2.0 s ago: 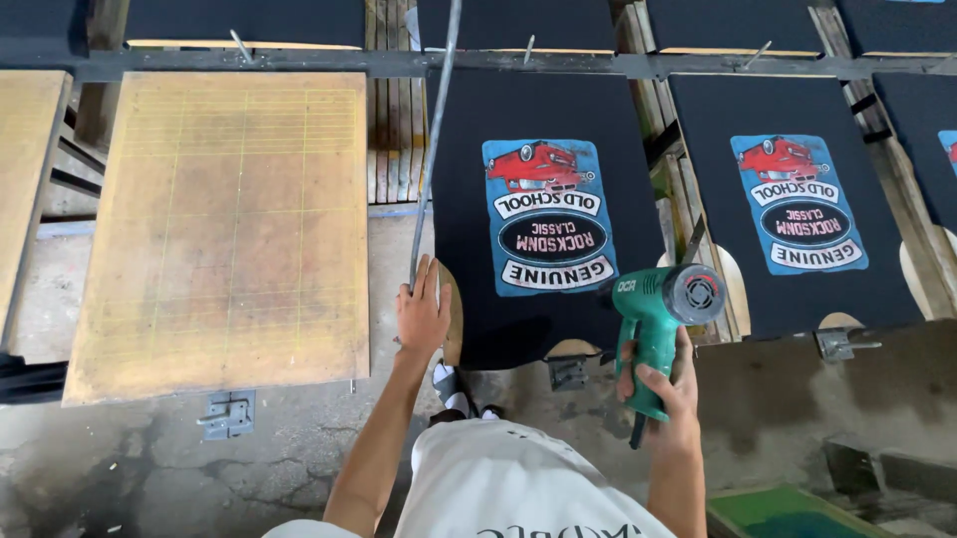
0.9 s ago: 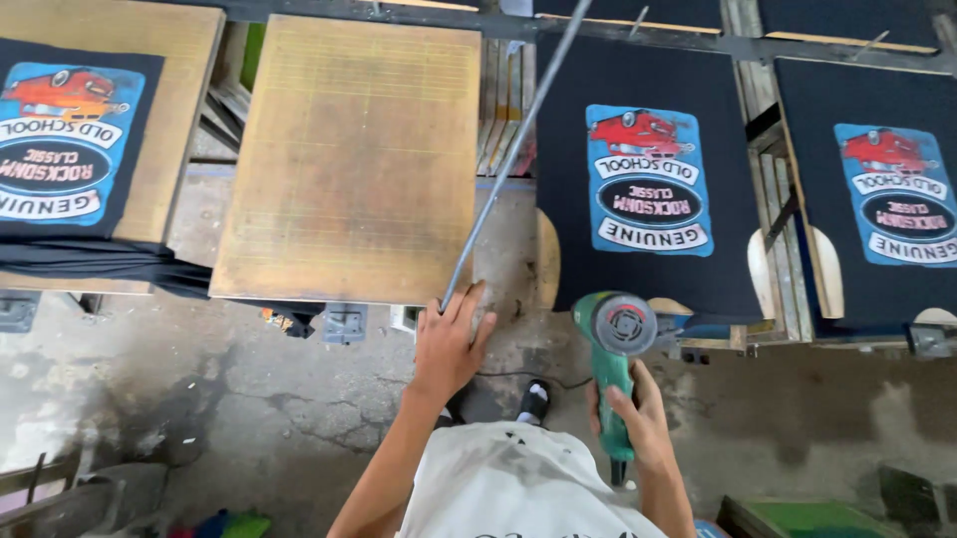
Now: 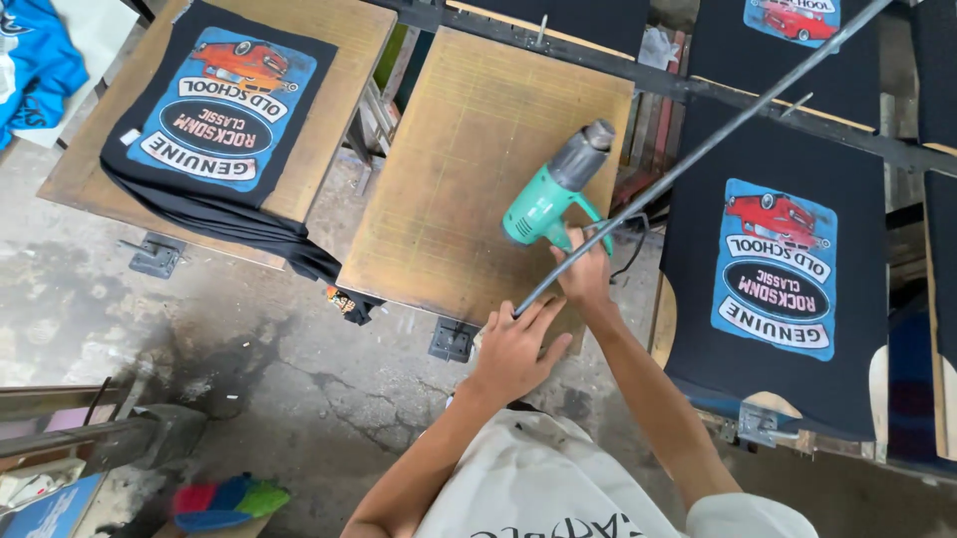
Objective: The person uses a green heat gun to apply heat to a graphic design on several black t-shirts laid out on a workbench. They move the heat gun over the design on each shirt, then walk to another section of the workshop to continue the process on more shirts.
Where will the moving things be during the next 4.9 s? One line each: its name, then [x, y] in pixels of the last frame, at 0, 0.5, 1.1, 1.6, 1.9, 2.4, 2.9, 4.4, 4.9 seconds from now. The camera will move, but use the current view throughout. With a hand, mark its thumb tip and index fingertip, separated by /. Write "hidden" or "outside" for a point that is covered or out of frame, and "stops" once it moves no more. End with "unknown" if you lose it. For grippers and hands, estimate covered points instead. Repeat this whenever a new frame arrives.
green heat gun: [550, 194] [512, 202] [511, 200] [511, 203] [511, 203] [511, 203] [511, 203] hidden hidden
white power strip with long grey cable: [550, 278] [565, 265] [574, 266] [573, 275] [574, 289] [517, 366] [460, 397] hidden hidden
left hand: [567, 336]/[564, 298] [582, 318]/[576, 286] [590, 319]/[584, 298] [584, 325]/[579, 303] [557, 340]/[562, 324] [429, 363]/[387, 338] [325, 411]/[283, 376] outside outside
right hand: [552, 243]/[566, 229] [528, 231]/[533, 214] [531, 253]/[522, 225] [559, 308]/[555, 283] [600, 321]/[608, 294] [546, 396]/[528, 379] [286, 456]/[277, 391] outside outside

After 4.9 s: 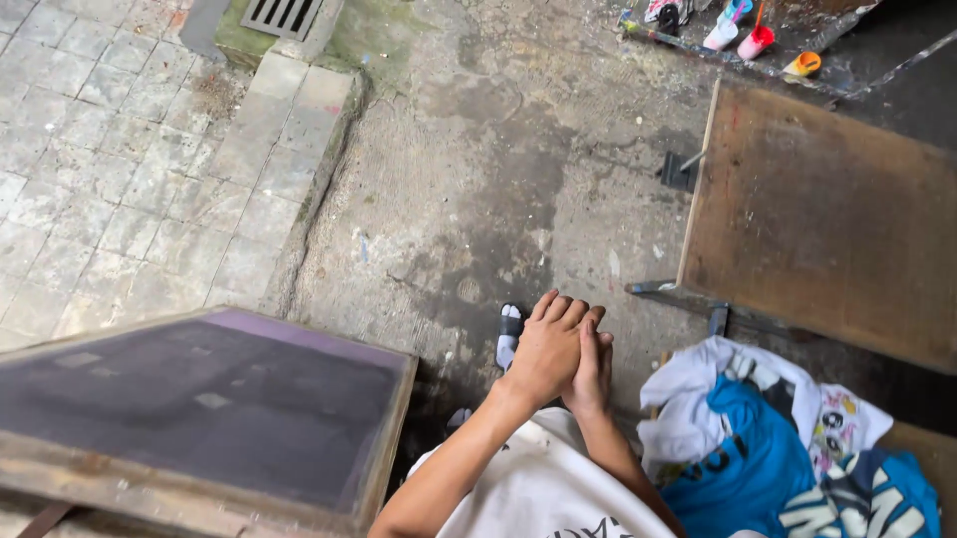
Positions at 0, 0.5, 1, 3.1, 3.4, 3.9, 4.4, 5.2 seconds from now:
left hand: [600, 331]/[599, 317] [663, 133]/[673, 122] outside outside outside outside outside outside
right hand: [562, 322]/[556, 327] [662, 131]/[647, 163] outside/[703, 11] unknown

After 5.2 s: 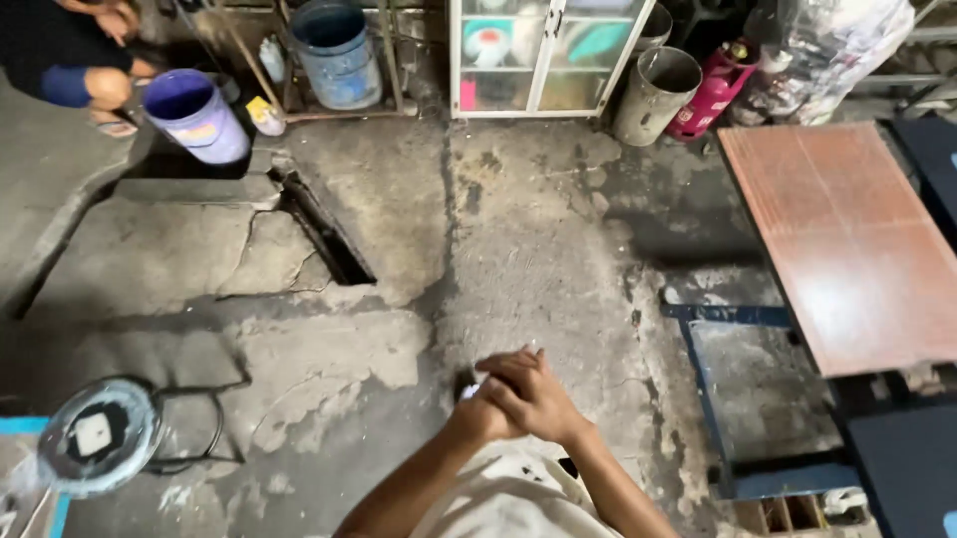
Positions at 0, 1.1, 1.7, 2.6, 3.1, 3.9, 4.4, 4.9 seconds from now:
left hand: [509, 369]/[482, 362] outside outside [913, 14]/[951, 12] outside outside outside outside
right hand: [496, 392]/[484, 361] outside outside outside/[942, 4] outside outside outside outside

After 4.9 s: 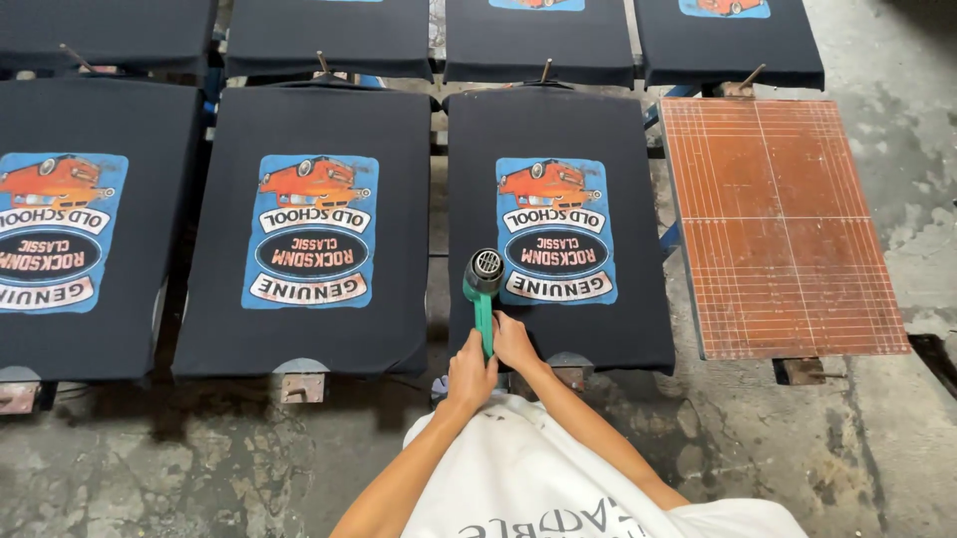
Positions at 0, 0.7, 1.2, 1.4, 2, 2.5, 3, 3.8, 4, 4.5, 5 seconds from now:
green heat gun: [483, 290] [512, 281] [550, 307] [559, 311] [559, 306] [546, 299] [600, 276] [627, 261] [598, 279] [563, 311] [556, 302]
left hand: [493, 357]/[482, 339] [504, 359]/[493, 341] [520, 378]/[505, 358] [534, 382]/[515, 363] [547, 374]/[525, 356] [564, 361]/[551, 359] [580, 348]/[575, 339] [483, 284]/[482, 275] [490, 259]/[490, 237] [573, 336]/[587, 275] [600, 317]/[555, 256]
right hand: [489, 312]/[489, 313] [511, 310]/[507, 315] [553, 348]/[601, 308] [565, 353]/[599, 300] [540, 391]/[582, 328] [516, 401]/[552, 343] [557, 368]/[567, 335] [623, 369]/[615, 334] [610, 385]/[597, 341] [579, 399]/[558, 370] [555, 387]/[546, 353]

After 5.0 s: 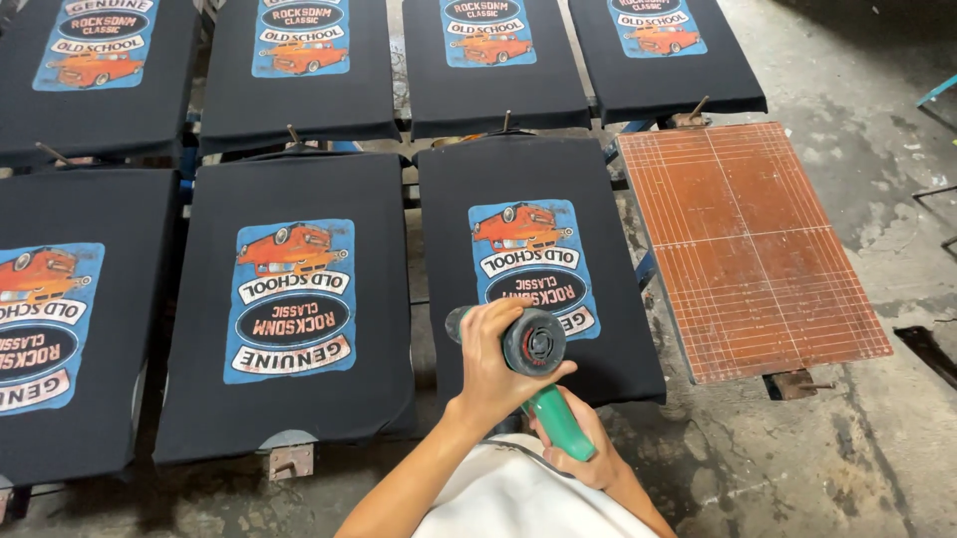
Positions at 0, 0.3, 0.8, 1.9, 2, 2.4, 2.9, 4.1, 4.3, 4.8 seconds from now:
green heat gun: [532, 356] [540, 338] [570, 333] [526, 353] [526, 351] [548, 323] [574, 321] [529, 353] [525, 344] [545, 324]
left hand: [575, 369]/[523, 314] [474, 319]/[473, 282] [338, 315]/[374, 282] [565, 368]/[535, 305] [571, 362]/[528, 303] [391, 296]/[403, 271] [370, 319]/[388, 298] [563, 359]/[541, 310] [561, 377]/[545, 317] [479, 342]/[476, 307]
right hand: [541, 443]/[530, 406] [575, 449]/[550, 395] [622, 444]/[585, 395] [554, 450]/[529, 406] [547, 445]/[526, 407] [600, 437]/[570, 398] [623, 435]/[585, 383] [541, 453]/[523, 407] [544, 449]/[533, 399] [576, 440]/[553, 387]

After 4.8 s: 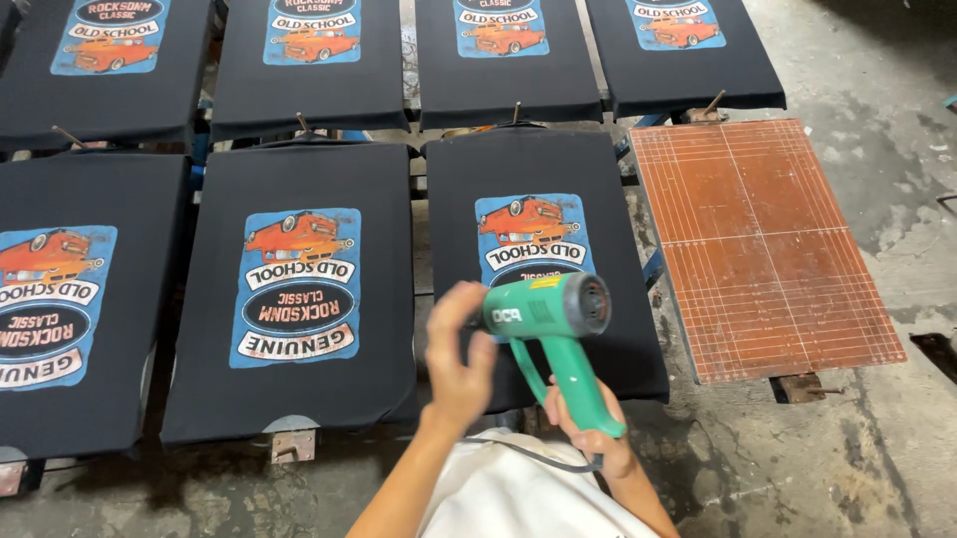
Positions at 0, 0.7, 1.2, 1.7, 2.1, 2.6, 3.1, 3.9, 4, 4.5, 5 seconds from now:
green heat gun: [547, 317] [578, 324] [579, 325] [603, 323] [642, 314] [644, 294] [567, 301] [535, 302] [539, 297] [549, 311] [566, 310]
left hand: [479, 333]/[477, 297] [324, 327]/[315, 315] [314, 345]/[315, 328] [356, 334]/[363, 318] [409, 317]/[426, 309] [493, 332]/[482, 308] [498, 337]/[483, 312] [490, 345]/[478, 316] [493, 345]/[479, 315] [491, 344]/[477, 315] [506, 350]/[495, 321]
right hand: [575, 434]/[553, 380] [643, 442]/[599, 392] [648, 445]/[603, 394] [667, 445]/[621, 391] [694, 434]/[652, 375] [652, 386]/[647, 352] [584, 384]/[579, 355] [542, 384]/[545, 361] [540, 380]/[544, 357] [555, 394]/[557, 371] [575, 394]/[575, 370]

